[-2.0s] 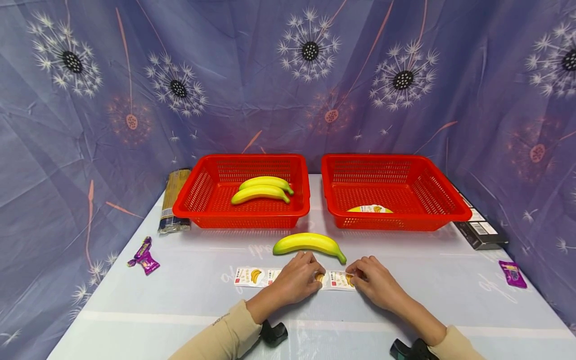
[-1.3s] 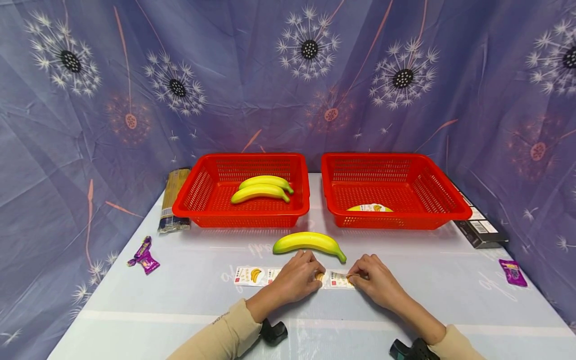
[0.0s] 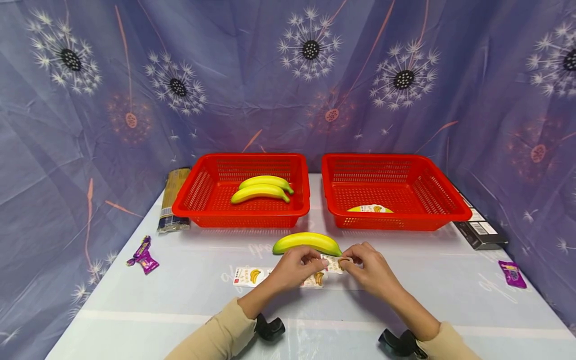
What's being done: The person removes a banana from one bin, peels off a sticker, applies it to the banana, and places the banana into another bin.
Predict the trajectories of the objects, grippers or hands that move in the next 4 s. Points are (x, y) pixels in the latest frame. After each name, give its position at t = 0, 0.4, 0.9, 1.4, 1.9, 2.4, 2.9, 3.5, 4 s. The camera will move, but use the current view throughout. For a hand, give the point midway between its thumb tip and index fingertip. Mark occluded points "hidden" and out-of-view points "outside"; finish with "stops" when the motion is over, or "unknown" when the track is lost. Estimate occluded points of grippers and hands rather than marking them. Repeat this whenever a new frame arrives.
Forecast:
white sticker with banana picture: (334, 264) (325, 264) (317, 256) (312, 240) stops
left hand: (326, 265) (319, 268) (309, 258) (303, 242) (299, 239) (299, 239) (300, 237) (302, 241) (302, 241)
right hand: (343, 266) (334, 266) (328, 262) (323, 245) (322, 243) (322, 241) (324, 239) (316, 241) (318, 245)

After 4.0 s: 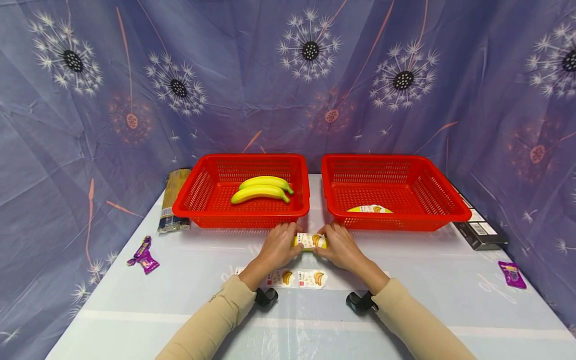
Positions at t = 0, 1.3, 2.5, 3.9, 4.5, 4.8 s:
left hand: (302, 241) (307, 246) (311, 245) (307, 248) stops

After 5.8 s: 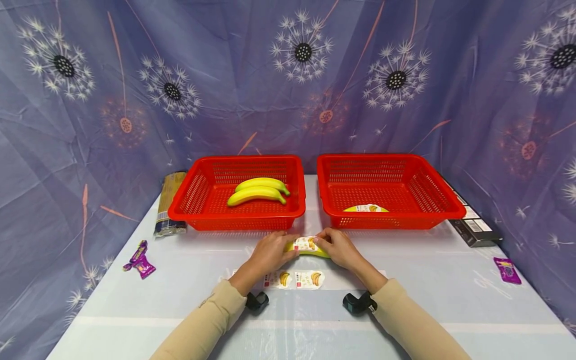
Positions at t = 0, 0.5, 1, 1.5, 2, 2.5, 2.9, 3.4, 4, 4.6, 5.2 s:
yellow banana: (304, 246) (304, 246) (304, 246) (305, 247) (305, 247) (319, 233) (355, 192) (371, 188) (369, 197) (362, 197) (363, 197)
white sticker with banana picture: (306, 244) (305, 244) (304, 244) (304, 244) (304, 244) (316, 230) (350, 190) (368, 185) (370, 194) (362, 194) (362, 194)
left hand: (299, 247) (288, 248) (284, 252) (285, 251) (285, 252) (295, 239) (329, 202) (349, 194) (353, 200) (351, 195) (313, 197)
right hand: (316, 243) (314, 243) (316, 244) (362, 234) (398, 219) (398, 219) (398, 219) (398, 221) (399, 220) (397, 220) (362, 229)

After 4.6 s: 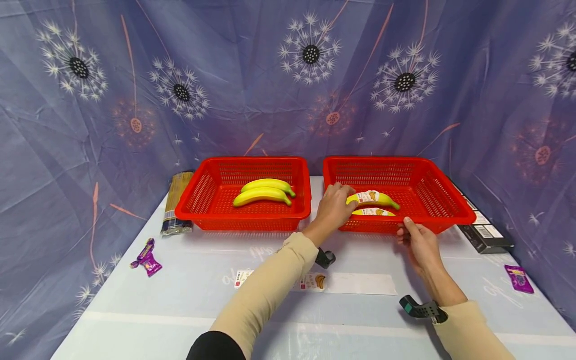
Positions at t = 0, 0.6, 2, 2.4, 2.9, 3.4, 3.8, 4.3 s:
yellow banana: (262, 194) (262, 194) (262, 194) (262, 194) (263, 194) (269, 196) (268, 195) (266, 166)
left hand: (357, 198) (319, 199) (246, 187) (246, 191) (248, 198) (253, 201) (253, 196) (248, 177)
right hand: (404, 224) (368, 232) (301, 203) stops

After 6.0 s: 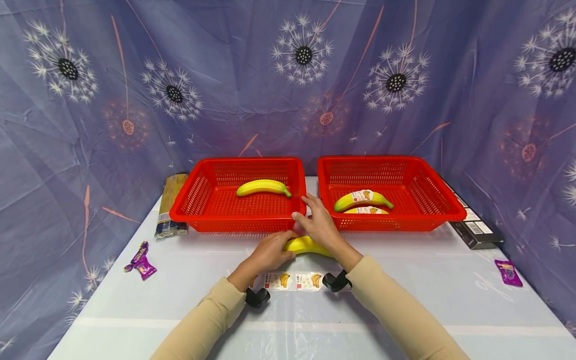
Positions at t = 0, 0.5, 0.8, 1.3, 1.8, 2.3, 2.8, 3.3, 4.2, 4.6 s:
left hand: (297, 248) (292, 247) (281, 258) (286, 283) (288, 286) (288, 286) (288, 286) (288, 286) (306, 281) (304, 273)
right hand: (297, 206) (300, 209) (310, 237) (315, 279) (313, 283) (315, 286) (315, 283) (319, 287) (317, 276) (322, 276)

